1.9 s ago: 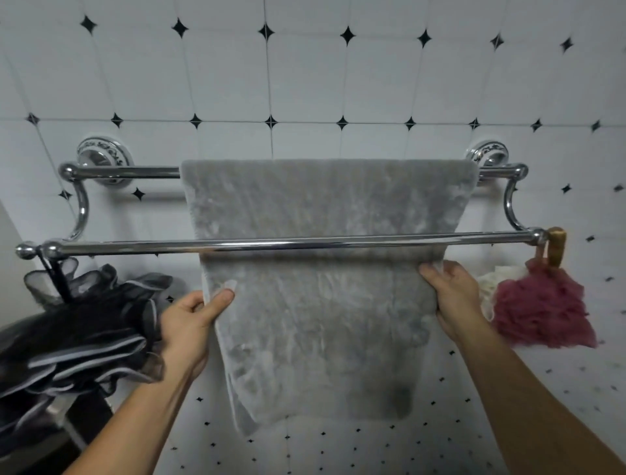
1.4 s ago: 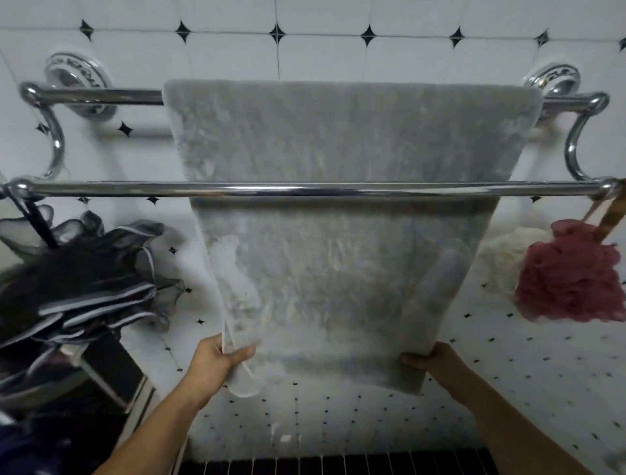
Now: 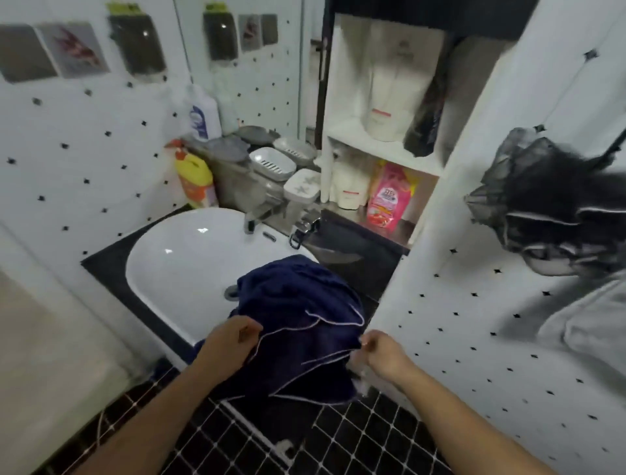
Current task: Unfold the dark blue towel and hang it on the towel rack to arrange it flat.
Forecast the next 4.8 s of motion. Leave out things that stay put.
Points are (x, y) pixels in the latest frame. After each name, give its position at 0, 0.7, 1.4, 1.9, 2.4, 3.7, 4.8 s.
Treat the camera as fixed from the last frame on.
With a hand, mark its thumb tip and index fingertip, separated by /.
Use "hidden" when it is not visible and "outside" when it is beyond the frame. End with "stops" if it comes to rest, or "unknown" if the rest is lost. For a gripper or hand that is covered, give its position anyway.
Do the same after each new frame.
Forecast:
dark blue towel: (293, 328) (270, 310) (323, 305) (548, 455) outside outside outside
left hand: (253, 337)/(261, 334) (214, 337)/(218, 337) (390, 284)/(389, 296) outside outside outside outside
right hand: (356, 360)/(360, 347) (254, 351)/(255, 324) (408, 284)/(404, 287) outside unknown

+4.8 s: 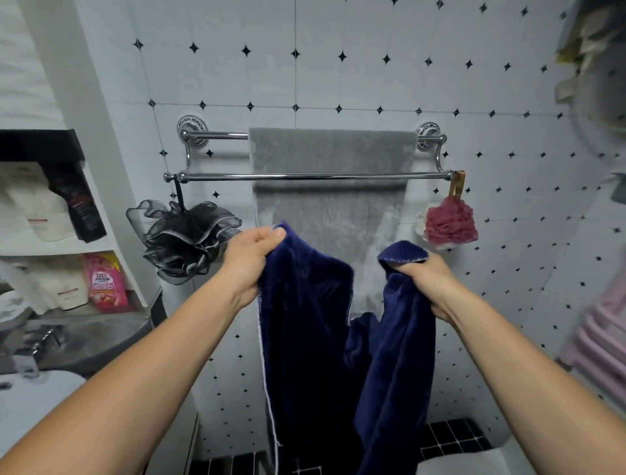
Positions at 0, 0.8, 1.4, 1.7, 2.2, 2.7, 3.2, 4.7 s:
dark blue towel: (342, 367) (309, 365) (329, 322) (336, 314) (329, 365) (320, 357) (328, 366) (313, 408)
left hand: (284, 232)/(282, 245) (297, 266)/(303, 278) (315, 315)/(302, 290) (268, 336)/(267, 344) (264, 250)/(271, 255) (181, 271)/(189, 269) (311, 262)/(309, 266) (315, 281)/(320, 296)
right hand: (383, 263)/(390, 255) (351, 302)/(354, 294) (341, 208)/(347, 211) (368, 192)/(375, 196) (402, 275)/(420, 282) (486, 298)/(481, 296) (352, 267)/(357, 268) (300, 302)/(291, 288)

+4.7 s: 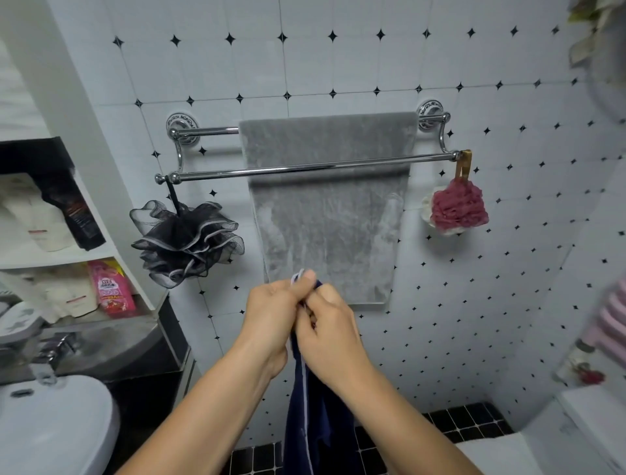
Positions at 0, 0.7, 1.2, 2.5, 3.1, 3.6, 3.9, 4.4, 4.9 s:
dark blue towel: (318, 411) (306, 381) (273, 373) (282, 374) (310, 366) (294, 380) (295, 404) (324, 422) (339, 386)
left hand: (314, 278)/(319, 294) (261, 249)/(277, 255) (244, 228)/(260, 235) (187, 282)/(192, 288) (227, 293)/(232, 305) (234, 297)/(232, 311) (235, 304)/(238, 316) (235, 324)/(233, 339) (241, 302)/(245, 313)
right hand: (300, 301)/(290, 286) (344, 372)/(341, 363) (320, 379)/(316, 356) (367, 281)/(379, 287) (380, 280)/(388, 278) (385, 334)/(380, 328) (382, 332)/(378, 327) (399, 307)/(396, 304) (425, 313)/(419, 309)

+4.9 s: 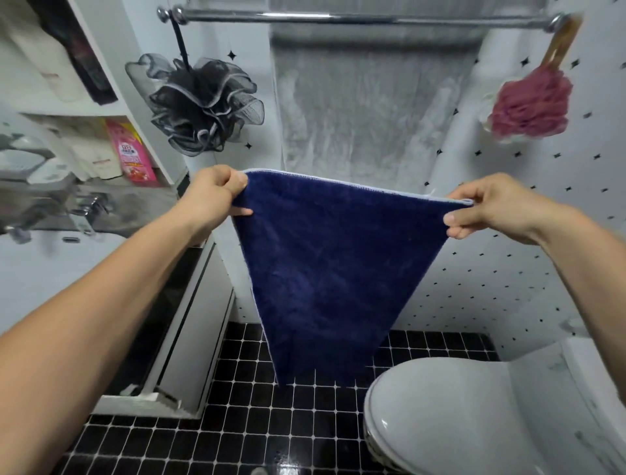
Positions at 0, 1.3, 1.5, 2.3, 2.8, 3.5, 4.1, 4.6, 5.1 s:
dark blue towel: (333, 274) (370, 111) (369, 100) (372, 90) (375, 98) (364, 144) (361, 159) (359, 135) (363, 141)
left hand: (245, 176)/(247, 188) (289, 42)/(295, 28) (289, 38)/(292, 13) (301, 13)/(291, 9) (300, 2)/(296, 35) (297, 152)/(290, 169) (291, 229)/(287, 244) (307, 152)/(303, 141) (297, 159)/(292, 151)
right hand: (444, 222)/(438, 216) (485, 39)/(491, 25) (479, 45)/(494, 22) outside/(488, 36) (487, 12)/(471, 40) (445, 162)/(434, 181) (418, 242)/(407, 258) (424, 140)/(429, 129) (431, 155)/(432, 153)

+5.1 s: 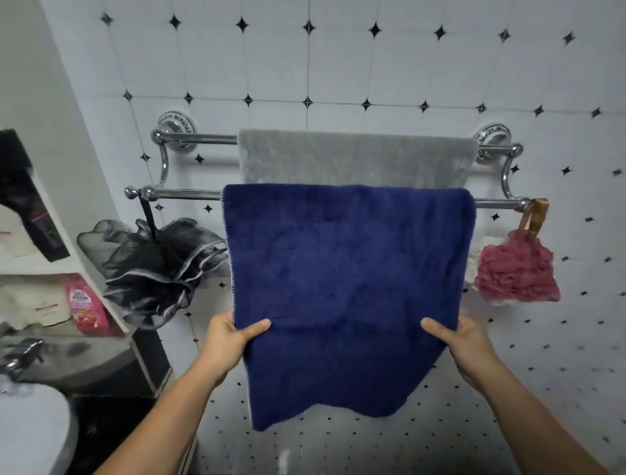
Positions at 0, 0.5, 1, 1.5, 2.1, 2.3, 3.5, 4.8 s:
left hand: (270, 322)/(265, 311) (246, 202)/(267, 208) (241, 184)/(251, 202) (240, 171)/(239, 189) (253, 189)/(259, 197) (238, 182)/(241, 189) (255, 157)/(244, 182) (260, 178)/(257, 186)
right hand: (421, 323)/(421, 313) (446, 193)/(444, 180) (468, 183)/(469, 194) (447, 234)/(457, 242) (458, 195)/(475, 191) (479, 188)/(478, 188) (482, 194)/(482, 209) (477, 184)/(459, 192)

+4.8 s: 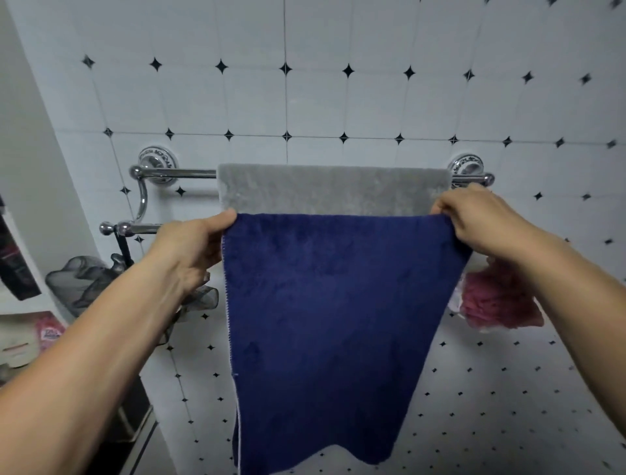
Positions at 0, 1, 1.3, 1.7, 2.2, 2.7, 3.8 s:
dark blue towel: (335, 333) (335, 335) (348, 335) (344, 338) (346, 327) stops
left hand: (239, 212)/(236, 219) (248, 224)/(238, 238) (252, 241)/(243, 258) (249, 207)/(234, 240) (248, 238)/(228, 222) (269, 272)/(236, 280) (269, 363)/(265, 347)
right hand: (453, 213)/(436, 221) (468, 238)/(478, 256) (473, 218)/(480, 240) (472, 225)/(481, 232) (463, 238)/(490, 226) (425, 298)/(438, 285) (420, 403)/(415, 390)

